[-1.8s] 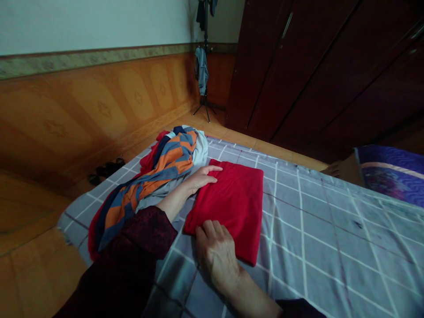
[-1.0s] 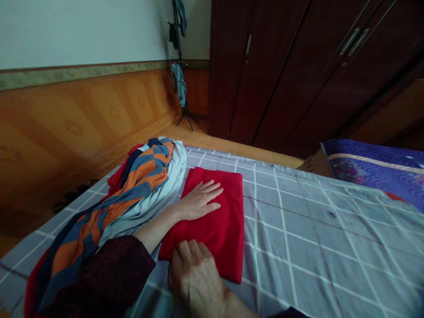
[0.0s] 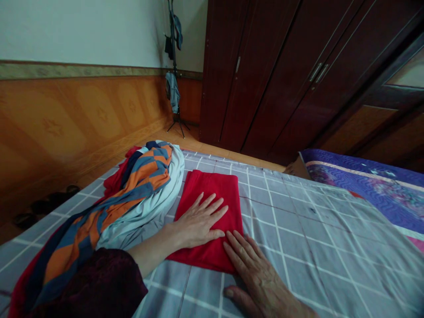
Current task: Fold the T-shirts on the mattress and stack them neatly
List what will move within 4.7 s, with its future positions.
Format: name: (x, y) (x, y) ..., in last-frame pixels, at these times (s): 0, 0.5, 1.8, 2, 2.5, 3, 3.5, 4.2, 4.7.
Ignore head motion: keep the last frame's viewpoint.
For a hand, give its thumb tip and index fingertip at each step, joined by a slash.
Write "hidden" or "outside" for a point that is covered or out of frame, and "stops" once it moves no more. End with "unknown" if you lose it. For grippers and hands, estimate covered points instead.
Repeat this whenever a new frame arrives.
left hand: (226, 237)/(231, 211) (239, 273)/(249, 242) (209, 207)/(198, 183) (208, 209)/(195, 184) (204, 202)/(195, 184) (202, 222)/(197, 200) (198, 233)/(196, 210) (222, 197)/(221, 182) (204, 184)/(201, 174)
right hand: (231, 283)/(225, 242) (222, 222)/(216, 203) (200, 192)/(197, 180) (207, 183)/(208, 173) (209, 255)/(213, 220) (213, 256)/(222, 220) stops

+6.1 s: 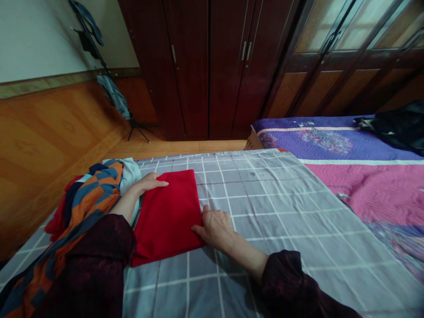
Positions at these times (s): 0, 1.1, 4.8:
red T-shirt: (169, 213) (262, 205) (248, 190)
left hand: (170, 184)/(166, 183) (250, 161)/(244, 156) (146, 218)/(146, 208)
right hand: (195, 227)/(205, 216) (306, 216)/(312, 220) unknown

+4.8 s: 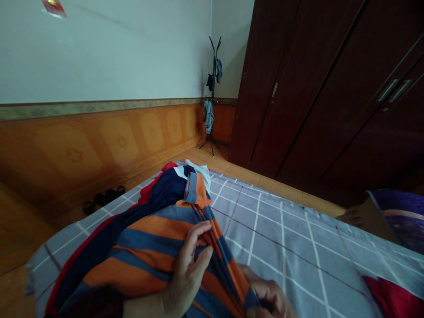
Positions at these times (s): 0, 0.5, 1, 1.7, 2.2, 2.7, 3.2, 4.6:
orange and blue striped T-shirt: hidden (175, 263) (202, 279) (214, 308) (212, 285) (216, 301) outside (212, 315)
left hand: (209, 247)/(210, 231) (236, 295)/(245, 270) (205, 230)/(201, 208) (221, 273)/(220, 260) (186, 204)/(183, 205) (206, 253)/(192, 272) (226, 294)/(225, 307) (207, 257)/(234, 251)

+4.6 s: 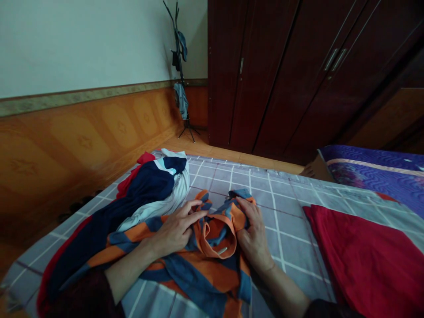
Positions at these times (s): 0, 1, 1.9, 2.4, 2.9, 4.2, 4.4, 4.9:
orange and blue striped T-shirt: (195, 261) (172, 233) (71, 252) hidden (201, 217) (229, 258) (235, 252) (231, 220)
left hand: (189, 224)/(210, 213) (81, 63)/(77, 64) unknown
right hand: (241, 223)/(235, 200) (316, 197)/(324, 185) outside/(131, 307) unknown

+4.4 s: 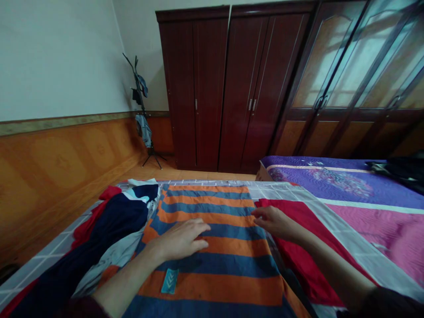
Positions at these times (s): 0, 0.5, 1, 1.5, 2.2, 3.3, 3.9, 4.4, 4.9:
orange and blue striped T-shirt: (212, 247) (207, 231) (214, 228) (214, 231) (214, 232) (215, 237) (212, 235) (213, 240) (207, 240)
left hand: (208, 241)/(215, 232) (215, 221)/(214, 209) stops
right hand: (257, 222)/(254, 224) (242, 191)/(245, 194) (246, 188)/(247, 184) (239, 194)/(237, 193) (241, 195)/(241, 198) (249, 190)/(250, 193) stops

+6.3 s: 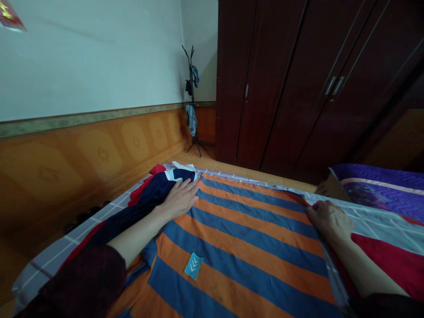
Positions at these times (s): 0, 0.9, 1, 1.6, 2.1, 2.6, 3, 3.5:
orange and blue striped T-shirt: (238, 247) (234, 266) (224, 276) (224, 276) (224, 276) (224, 276) (216, 264) (217, 261)
left hand: (196, 197)/(199, 189) (191, 216)/(195, 204) (191, 216)/(195, 204) (190, 218)/(194, 206) (189, 219)/(192, 206) (191, 221)/(196, 207) outside outside
right hand: (311, 204)/(313, 210) (293, 199)/(296, 194) (256, 206)/(260, 194) (267, 239)/(275, 222) outside outside unknown

